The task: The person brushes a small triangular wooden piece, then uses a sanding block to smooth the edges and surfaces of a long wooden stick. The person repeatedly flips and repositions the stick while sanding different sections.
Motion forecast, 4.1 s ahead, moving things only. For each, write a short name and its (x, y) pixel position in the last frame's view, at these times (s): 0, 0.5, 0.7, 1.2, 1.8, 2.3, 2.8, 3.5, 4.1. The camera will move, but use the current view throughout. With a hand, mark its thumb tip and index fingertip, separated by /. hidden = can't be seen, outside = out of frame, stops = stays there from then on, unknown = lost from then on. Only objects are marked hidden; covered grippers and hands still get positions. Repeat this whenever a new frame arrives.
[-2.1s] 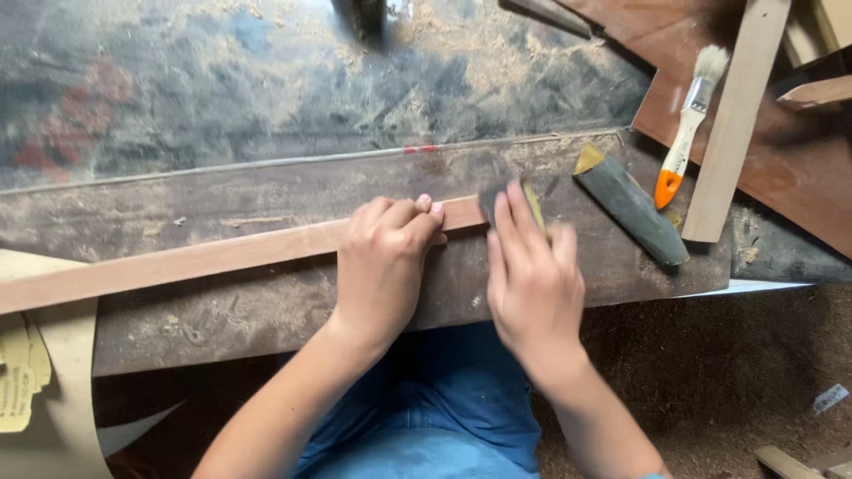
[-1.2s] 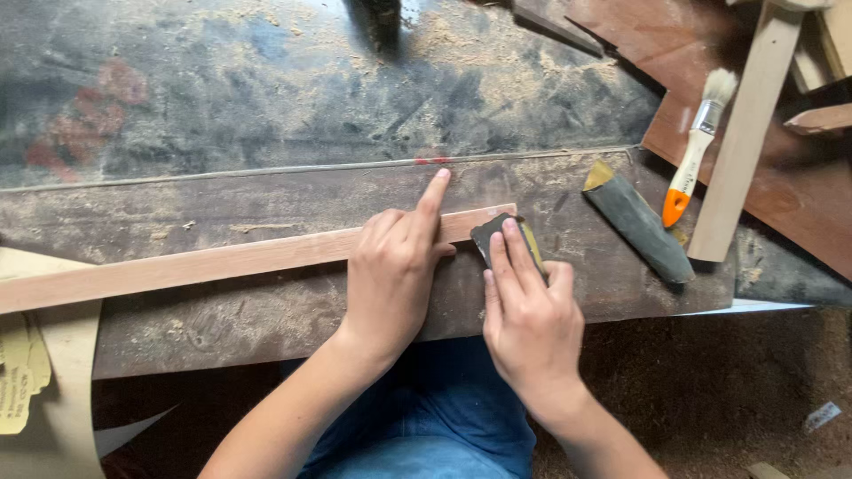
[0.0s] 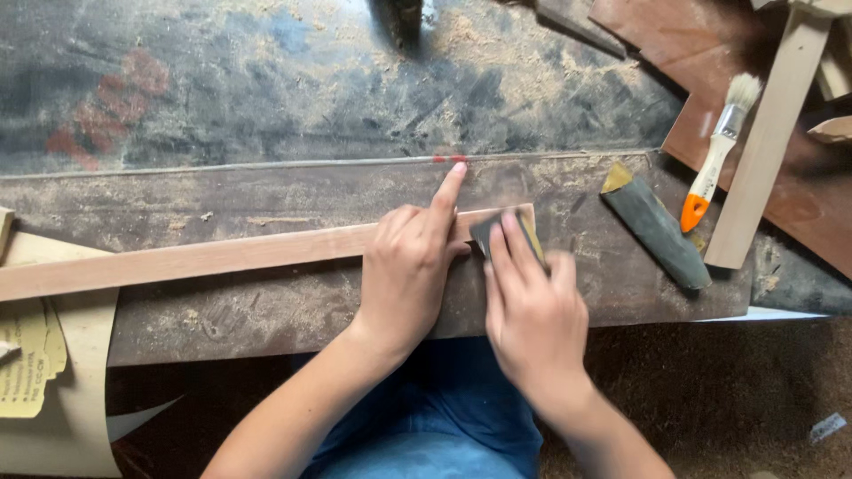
long wooden stick: (264, 251) (256, 250) (249, 255) (251, 262) (244, 266) (243, 257) (247, 257) (247, 250) (246, 257)
folded dark sandpaper block: (506, 239) (492, 202) (493, 243) (522, 219) (512, 257) (506, 203) (482, 230) (494, 200) (517, 248)
left hand: (463, 247)/(453, 159) (464, 250)/(452, 161) (462, 246)/(449, 154) (462, 253)/(451, 163) (461, 252)/(450, 163) (440, 253)/(430, 209) (437, 247)/(426, 213) (436, 250)/(427, 214) (438, 245)/(429, 206)
right hand: (488, 261)/(494, 223) (477, 247)/(482, 207) (471, 258)/(476, 218) (486, 252)/(491, 212) (489, 263)/(499, 220) (484, 244)/(491, 209) (459, 256)/(466, 216) (473, 237)/(481, 200) (498, 254)/(505, 217)

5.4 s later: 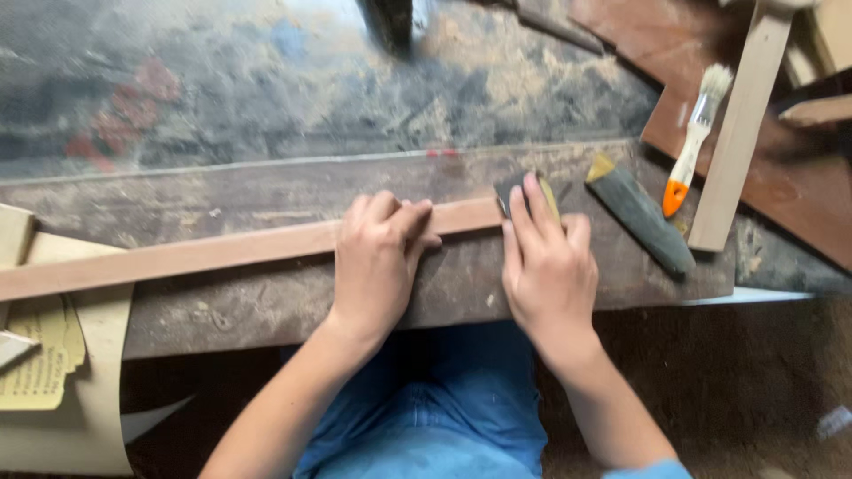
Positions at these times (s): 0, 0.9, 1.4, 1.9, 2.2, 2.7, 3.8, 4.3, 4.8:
long wooden stick: (261, 246) (255, 251) (249, 252) (248, 256) (255, 253) (255, 254) (256, 254) (236, 273) (328, 289)
folded dark sandpaper block: (527, 201) (464, 242) (442, 206) (458, 237) (469, 206) (486, 241) (517, 239) (618, 183) (603, 261)
left hand: (435, 243)/(426, 209) (425, 239)/(409, 192) (425, 244)/(404, 192) (422, 240)/(403, 187) (431, 251)/(405, 186) (431, 249)/(402, 183) (432, 247)/(418, 209) (431, 259)/(416, 226) (480, 303)/(502, 272)
right hand: (507, 244)/(514, 209) (444, 253)/(444, 212) (442, 258)/(439, 218) (447, 261)/(443, 223) (459, 247)/(459, 213) (470, 262)/(471, 227) (496, 249)/(500, 211) (612, 208)/(625, 164) (610, 286)/(605, 241)

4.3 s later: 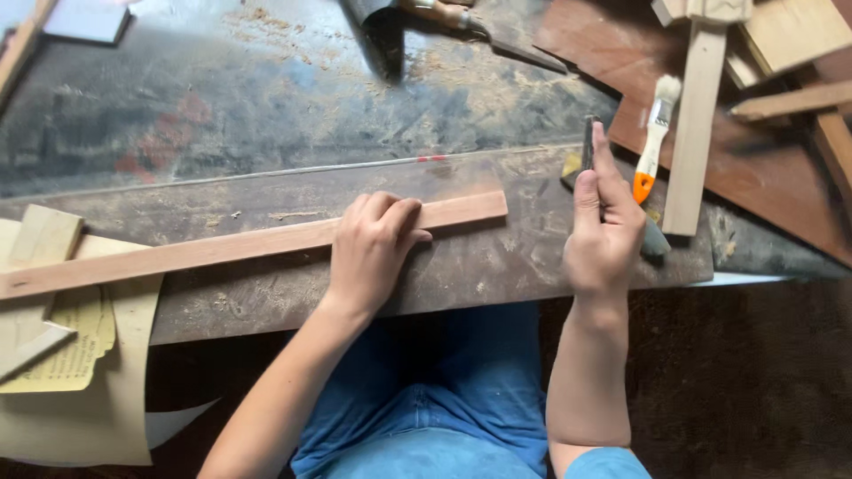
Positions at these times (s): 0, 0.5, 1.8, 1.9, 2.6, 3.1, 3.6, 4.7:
long wooden stick: (260, 242) (324, 231) (267, 148) (266, 147) (317, 165) (322, 166) (322, 169) (326, 173)
folded dark sandpaper block: (588, 162) (577, 231) (525, 216) (521, 210) (581, 199) (514, 185) (517, 185) (540, 186)
left hand: (427, 239)/(413, 208) (461, 264)/(477, 233) (427, 209)/(421, 204) (426, 213)/(425, 193) (465, 184)/(473, 164) (458, 186)/(466, 170) (457, 184)/(462, 171) (451, 189)/(458, 175)
right hand: (584, 184)/(594, 145) (584, 253)/(578, 213) (517, 230)/(521, 195) (516, 226)/(513, 190) (548, 227)/(574, 178) (485, 223)/(500, 177) (495, 223)/(506, 181) (507, 231)/(517, 185)

